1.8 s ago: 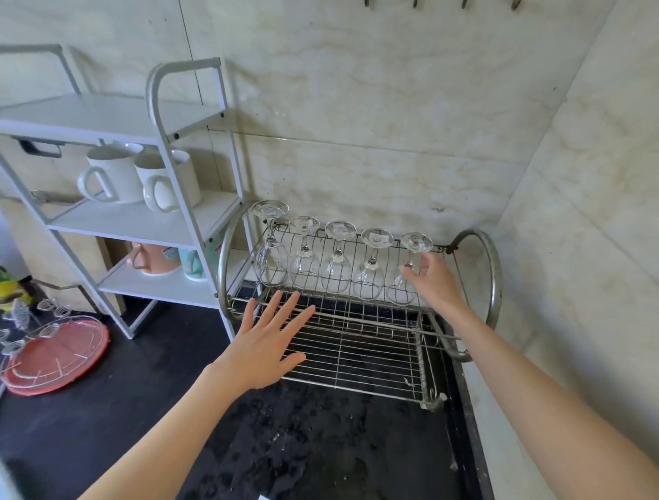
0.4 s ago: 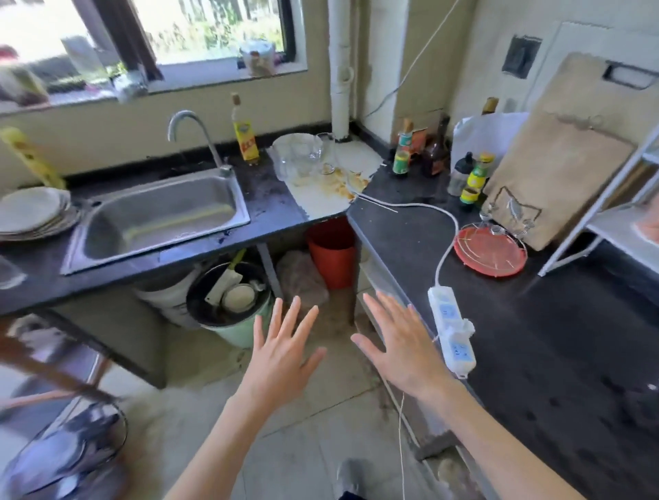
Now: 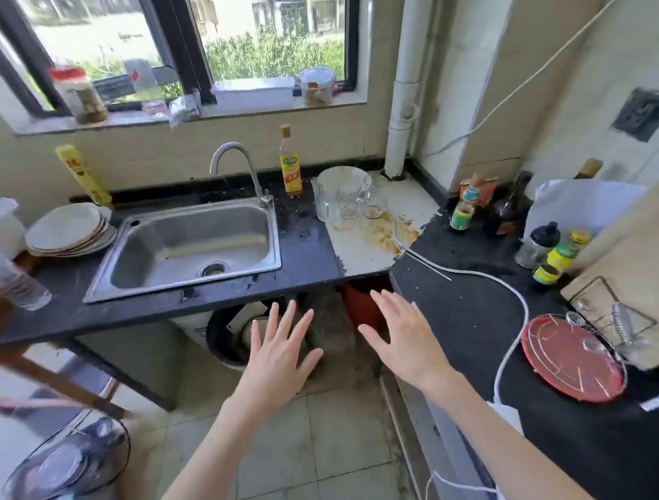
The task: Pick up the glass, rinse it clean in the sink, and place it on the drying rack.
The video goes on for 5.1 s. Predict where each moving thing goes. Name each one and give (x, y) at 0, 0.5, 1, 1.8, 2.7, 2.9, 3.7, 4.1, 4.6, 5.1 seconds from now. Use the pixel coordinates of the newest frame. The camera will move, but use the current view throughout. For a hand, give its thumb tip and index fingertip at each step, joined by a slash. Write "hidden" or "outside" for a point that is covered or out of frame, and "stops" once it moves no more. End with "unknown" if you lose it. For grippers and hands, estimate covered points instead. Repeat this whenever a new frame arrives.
ribbed clear glass mug: (325, 201) (325, 201) (325, 201) (246, 219) (236, 243) (237, 241) (245, 239) (242, 246) (231, 236) (234, 239)
left hand: (322, 347)/(308, 302) (303, 240)/(297, 219) (285, 213)/(276, 213) (245, 197)/(237, 186) (234, 219)/(226, 214) (234, 216)/(227, 213) (229, 215)/(230, 219) (224, 214)/(223, 219) (211, 206)/(213, 204) (203, 208)/(225, 215)
right hand: (360, 322)/(369, 285) (331, 226)/(340, 215) (321, 201)/(325, 210) (252, 202)/(252, 216) (250, 214)/(257, 205) (246, 209)/(249, 211) (246, 214)/(241, 225) (245, 222)/(238, 231) (225, 214)/(226, 219) (225, 208)/(212, 220)

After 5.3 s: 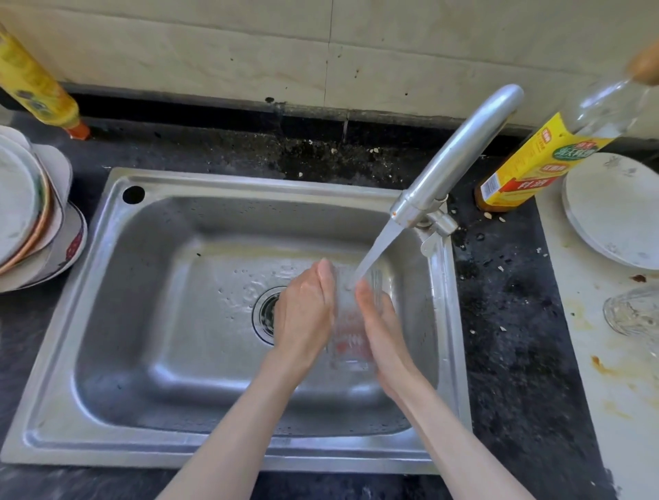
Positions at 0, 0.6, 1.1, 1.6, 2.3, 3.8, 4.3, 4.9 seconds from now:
ribbed clear glass mug: (353, 314) (366, 306) (353, 298) (360, 310) (360, 291) (358, 299) (357, 297) (363, 301)
left hand: (319, 259)/(329, 283) (328, 295)/(329, 289) (313, 289)/(314, 288) (306, 304)/(327, 271) (407, 314)/(411, 312) (368, 298)/(376, 292) (364, 284)/(375, 284) (379, 287)/(402, 291)
right hand: (357, 281)/(347, 283) (381, 272)/(366, 265) (388, 263)/(336, 293) (358, 296)/(333, 289) (388, 284)/(363, 282) (384, 254)/(352, 276) (383, 259)/(368, 268) (385, 270)/(367, 277)

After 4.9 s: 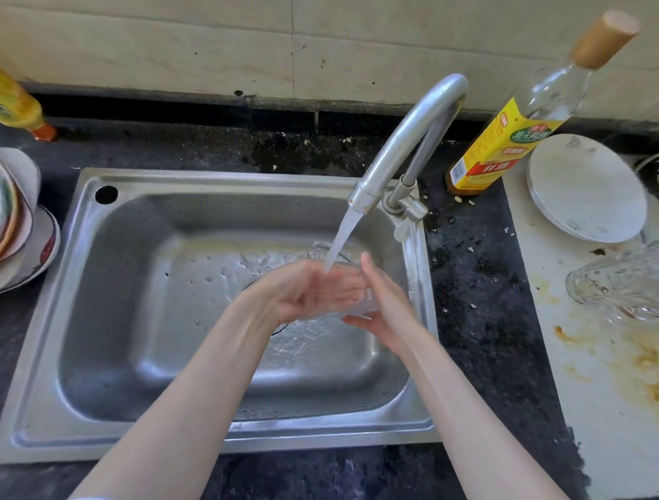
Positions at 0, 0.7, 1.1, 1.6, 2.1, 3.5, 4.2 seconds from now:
ribbed clear glass mug: (338, 287) (353, 283) (341, 287) (332, 254) (332, 253) (360, 272) (344, 317)
left hand: (352, 272)/(373, 275) (340, 295)/(349, 281) (349, 270)/(365, 268) (344, 271)/(349, 267) (340, 277)/(344, 276) (358, 289)/(367, 290) (317, 352)/(306, 301)
right hand: (358, 256)/(343, 264) (372, 253)/(347, 267) (354, 274)/(360, 257) (373, 270)/(367, 259) (393, 242)/(384, 233) (377, 237)/(350, 255) (317, 323)/(361, 273)

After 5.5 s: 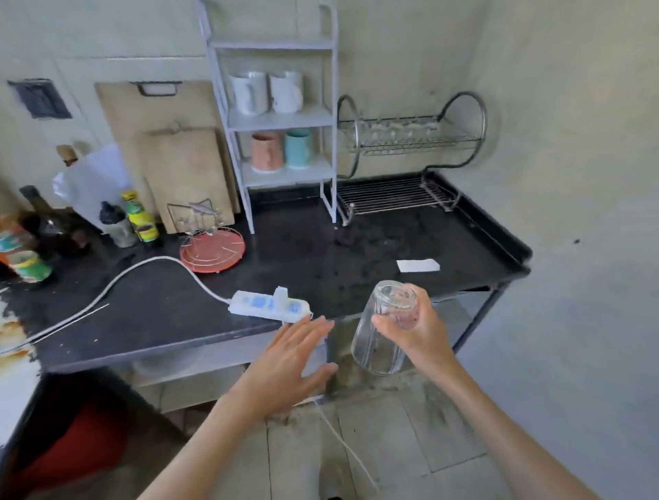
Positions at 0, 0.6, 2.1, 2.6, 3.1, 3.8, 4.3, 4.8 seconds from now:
ribbed clear glass mug: (385, 326) (432, 216) (364, 193) (364, 193) hidden hidden hidden hidden
left hand: (339, 363)/(336, 311) (400, 225)/(389, 210) (374, 210)/(360, 194) (386, 265)/(362, 257) (305, 427)/(263, 430) outside outside outside
right hand: (369, 320)/(390, 288) (422, 213)/(436, 192) (374, 193)/(375, 175) (388, 253)/(374, 233) (305, 376)/(264, 348) outside outside outside

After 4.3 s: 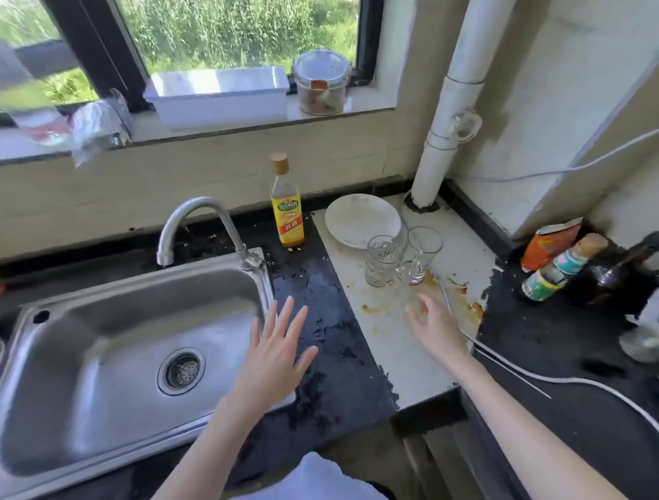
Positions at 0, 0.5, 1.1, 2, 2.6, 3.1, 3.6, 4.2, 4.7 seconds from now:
smooth clear glass mug: (418, 255) (419, 253) (442, 281) (182, 347) (204, 332) (198, 328) (200, 325) (209, 332) (211, 331)
metal faucet lever: (256, 261) (256, 261) (256, 261) (256, 261) (250, 260) (248, 273) stops
left hand: (313, 350)/(304, 299) (332, 306)/(309, 285) (353, 336)/(339, 303) (188, 357)/(158, 317) (216, 330)/(188, 304) (208, 325)/(182, 300) (190, 296)/(190, 293) (191, 301)/(200, 316) (193, 327)/(203, 330)
right hand: (405, 308)/(417, 294) (412, 258)/(412, 267) (458, 290)/(445, 297) (192, 339)/(192, 348) (243, 272)/(243, 259) (231, 292)/(237, 283) (208, 295)/(201, 308) (213, 296)/(211, 324) (216, 300)/(212, 329)

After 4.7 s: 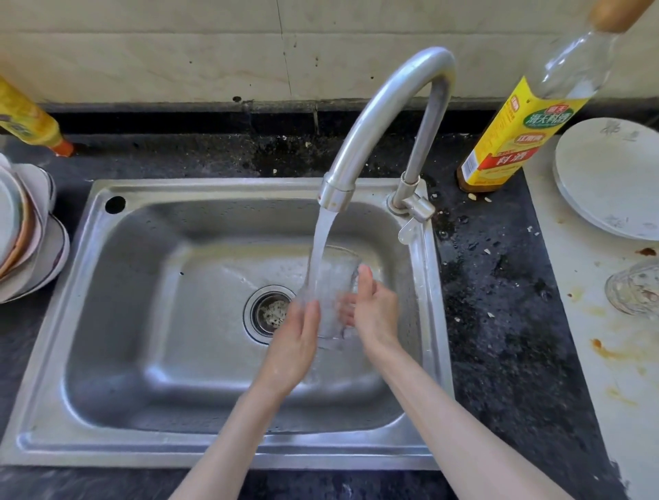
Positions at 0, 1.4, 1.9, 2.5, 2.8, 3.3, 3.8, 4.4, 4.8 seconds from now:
smooth clear glass mug: (331, 296) (321, 291) (309, 305) (295, 322) (262, 310) (284, 313) (312, 298) (324, 311) (325, 302)
left hand: (317, 296)/(326, 297) (321, 287)/(306, 253) (296, 269)/(312, 304) (310, 288)/(270, 251) (255, 277)/(240, 257) (291, 276)/(258, 255) (301, 276)/(280, 254) (321, 273)/(301, 258) (314, 287)/(307, 270)
right hand: (357, 260)/(336, 297) (345, 300)/(328, 303) (337, 272)/(321, 301) (333, 262)/(335, 298) (303, 254)/(294, 284) (320, 257)/(309, 287) (326, 273)/(313, 278) (320, 264)/(317, 270) (329, 250)/(312, 283)

